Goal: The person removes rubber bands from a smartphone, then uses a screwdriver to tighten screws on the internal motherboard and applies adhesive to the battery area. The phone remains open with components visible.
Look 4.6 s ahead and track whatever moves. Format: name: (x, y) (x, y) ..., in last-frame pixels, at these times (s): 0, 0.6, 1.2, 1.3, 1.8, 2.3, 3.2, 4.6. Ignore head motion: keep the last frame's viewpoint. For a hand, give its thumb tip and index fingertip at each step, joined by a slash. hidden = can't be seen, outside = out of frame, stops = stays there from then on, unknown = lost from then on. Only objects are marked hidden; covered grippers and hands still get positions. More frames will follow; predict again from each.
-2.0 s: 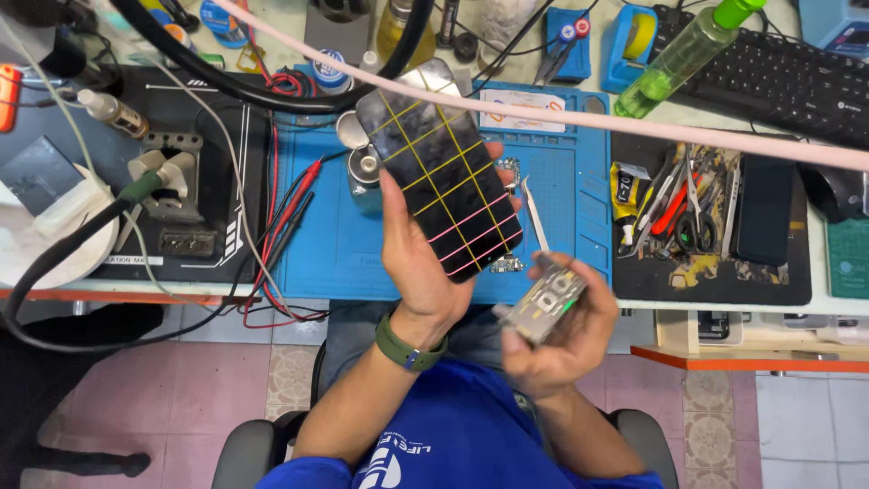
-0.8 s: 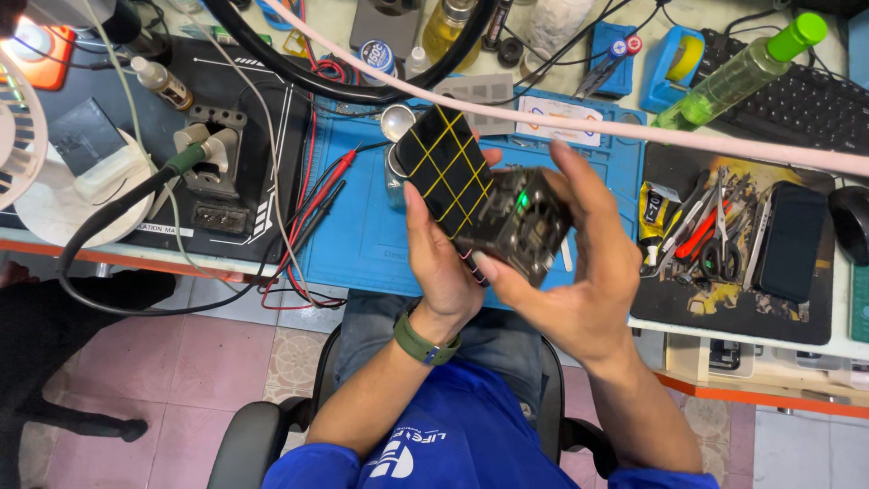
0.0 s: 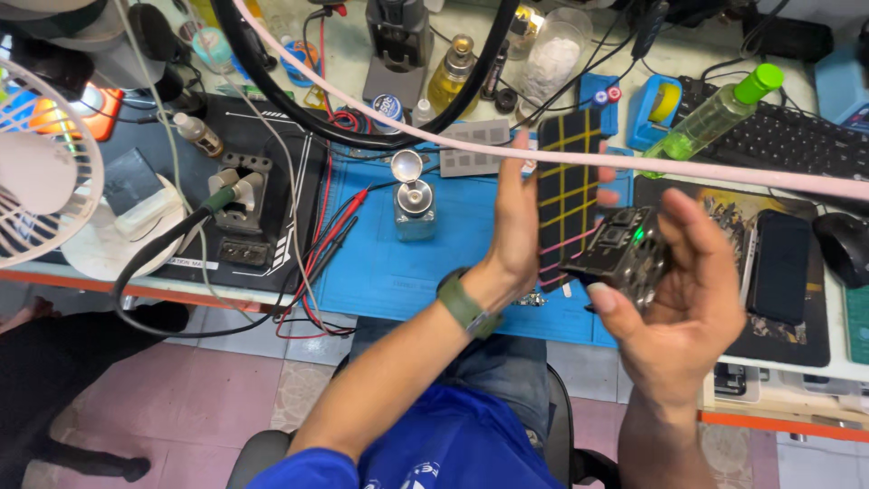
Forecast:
smartphone wrapped in rubber bands: (568, 197) (511, 326) (528, 385) (531, 389) (534, 399) (461, 333) (427, 293) (456, 299)
small black UV lamp with green LED: (622, 258) (632, 237) (686, 344) (685, 368) (683, 421) (740, 395) (527, 257) (554, 308)
left hand: (517, 131)/(609, 142) (452, 252)/(563, 281) (466, 332)/(583, 356) (472, 343)/(586, 366) (485, 365)/(593, 376) (374, 284)/(505, 273) (347, 233)/(455, 216) (384, 234)/(479, 220)
right hand: (593, 287)/(676, 204) (654, 281)/(662, 181) (715, 422)/(713, 268) (705, 444)/(727, 289) (668, 473)/(743, 350) (714, 461)/(774, 338) (534, 294)/(541, 188) (556, 338)/(555, 228)

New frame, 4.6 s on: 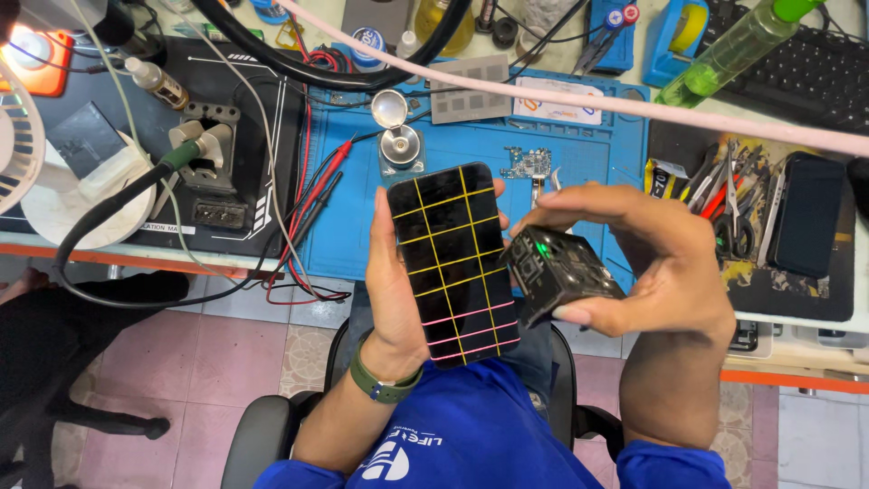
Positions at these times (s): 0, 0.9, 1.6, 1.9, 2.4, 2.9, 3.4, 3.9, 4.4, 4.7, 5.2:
smartphone wrapped in rubber bands: (454, 265) (451, 263) (455, 264) (454, 265) (460, 276) (488, 315) (489, 323) (486, 315) stops
small black UV lamp with green LED: (559, 274) (557, 292) (558, 216) (557, 229) (581, 277) (611, 350) (593, 378) (571, 408) (561, 384) stops
left hand: (372, 196)/(478, 175) (371, 192)/(476, 174) (378, 192)/(487, 177) (378, 193)/(482, 175) (383, 204)/(498, 195) (429, 214)/(546, 228) (441, 217)/(549, 243) (408, 234)/(530, 245) (402, 243)/(520, 245) stops
right hand: (561, 308)/(563, 182) (554, 335)/(556, 217) (547, 270)/(618, 182) (556, 279)/(612, 192) (587, 319)/(629, 231) (570, 398)/(676, 313) (551, 426)/(653, 338) (516, 467)/(641, 375) (512, 402)/(606, 342) (509, 404)/(625, 348) (513, 415)/(623, 349)

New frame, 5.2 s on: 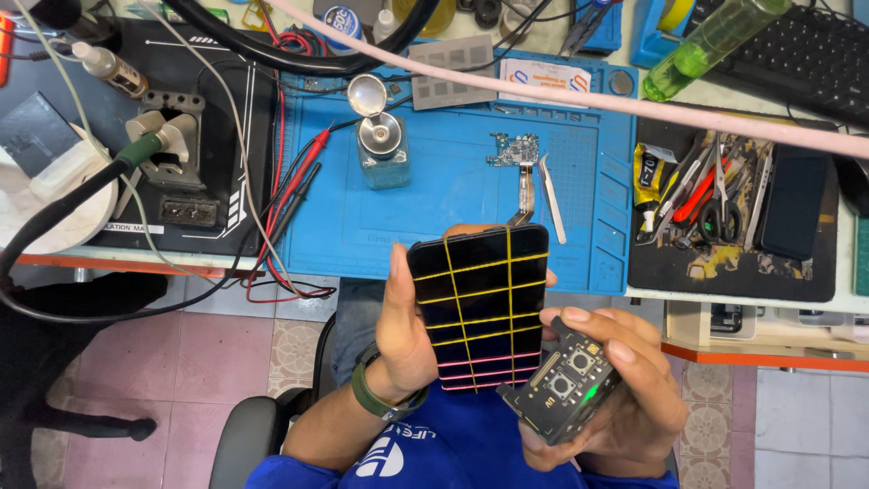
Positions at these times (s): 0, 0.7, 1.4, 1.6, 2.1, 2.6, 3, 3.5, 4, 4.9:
smartphone wrapped in rubber bands: (482, 308) (472, 313) (478, 318) (489, 318) (502, 314) (512, 231) (537, 154) (492, 237) (496, 239) (470, 228)
small black UV lamp with green LED: (562, 382) (656, 348) (639, 370) (666, 327) (647, 249) (646, 190) (645, 182) (566, 220) (558, 211) (499, 186)
left hand: (389, 244)/(513, 238) (392, 214)/(519, 228) (403, 217)/(528, 235) (412, 230)/(516, 239) (428, 257)/(537, 253) (449, 156)/(547, 162) (449, 76)/(546, 65) (507, 258)/(496, 153) (535, 259)/(507, 160) (491, 227)/(466, 147)
right hand: (510, 414)/(621, 345) (652, 418)/(705, 290) (623, 431)/(686, 312) (661, 406)/(729, 251) (662, 307)/(691, 188) (630, 244)/(714, 132) (597, 229)/(698, 120) (555, 245)/(604, 171) (525, 228)/(596, 131) (758, 204)/(820, 186)

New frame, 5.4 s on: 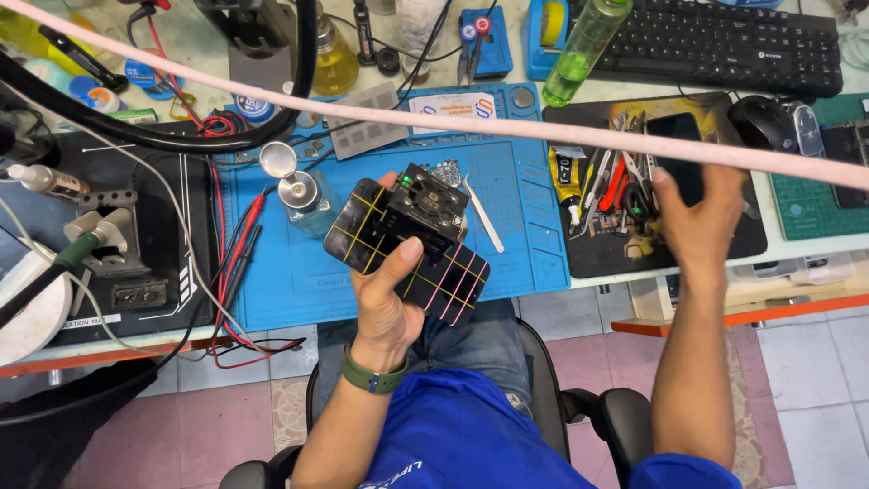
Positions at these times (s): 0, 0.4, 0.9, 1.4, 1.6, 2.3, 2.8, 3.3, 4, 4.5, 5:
right hand: (654, 178)/(689, 155) (586, 178)/(608, 142) (588, 200)/(613, 161) (667, 176)/(704, 150) (675, 179)/(728, 148) (659, 200)/(723, 169) (660, 199)/(717, 174) (748, 205)/(774, 191) (726, 200)/(758, 200) (722, 207)/(729, 201) (755, 208)/(773, 201)

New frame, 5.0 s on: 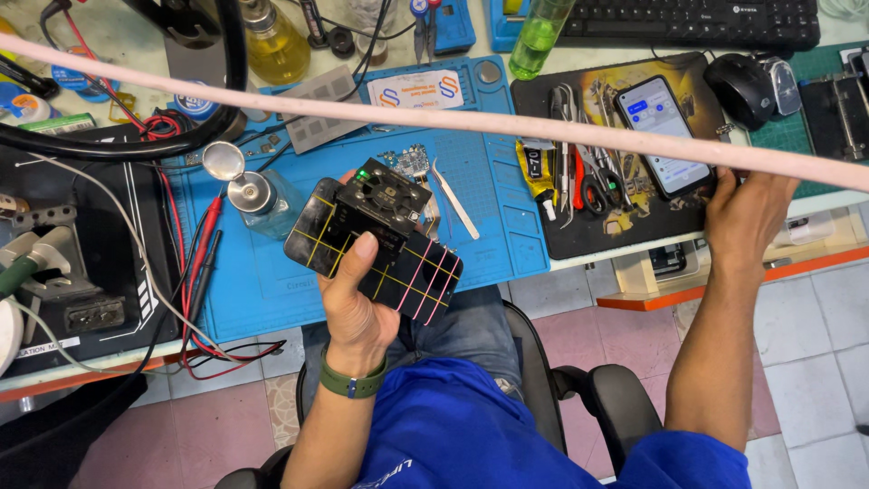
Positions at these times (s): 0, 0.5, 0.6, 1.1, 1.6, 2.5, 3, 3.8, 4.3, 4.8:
left hand: (373, 240)/(353, 176) (373, 239)/(356, 176) (373, 240)/(356, 177) (372, 236)/(357, 173) (374, 238)/(356, 174) (362, 245)/(349, 181) (364, 245)/(352, 180) (355, 248)/(342, 185) (366, 242)/(357, 181) (367, 240)/(358, 181)
right hand: (726, 176)/(744, 168) (785, 176)/(799, 172) (782, 169)/(797, 167) (783, 165)/(793, 156) (732, 177)/(748, 165) (788, 162)/(789, 160) (721, 179)/(730, 176) (794, 167)/(800, 163) (815, 151)/(811, 142) (796, 153)/(800, 146)

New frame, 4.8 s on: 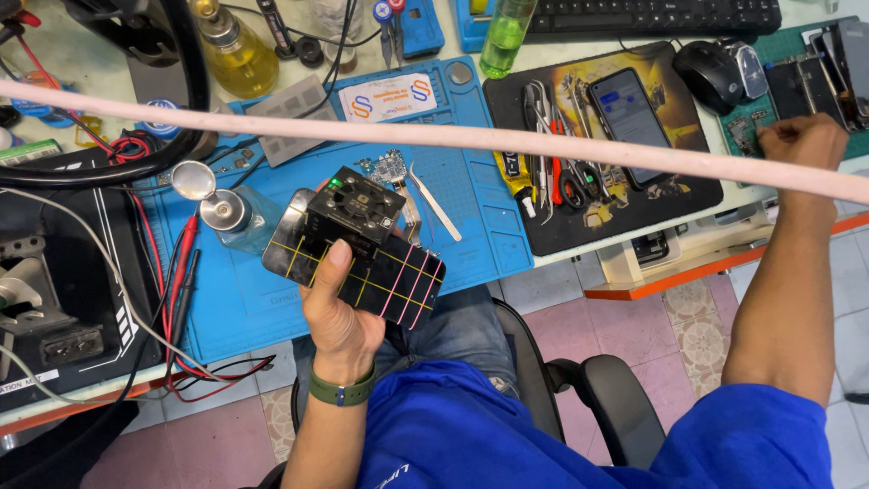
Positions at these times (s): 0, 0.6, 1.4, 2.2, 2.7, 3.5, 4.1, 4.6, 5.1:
black computer mouse: (707, 76) (707, 76) (707, 76) (694, 67) (661, 102) (657, 99) (657, 99) (657, 99) hidden
left hand: (345, 248)/(334, 188) (344, 251)/(333, 191) (342, 253)/(345, 208) (334, 255)/(323, 194) (338, 251)/(348, 210) (331, 253)/(341, 212) (355, 246)/(365, 205) (355, 245)/(346, 191) (343, 230)/(325, 176)
right hand: (766, 133)/(769, 126) (755, 160)/(754, 149) (739, 154)/(746, 153) (680, 88)/(729, 48) (643, 119)/(695, 88) (711, 120)/(737, 125) (703, 125)/(726, 114) (676, 51)/(693, 44) (523, 66)/outside

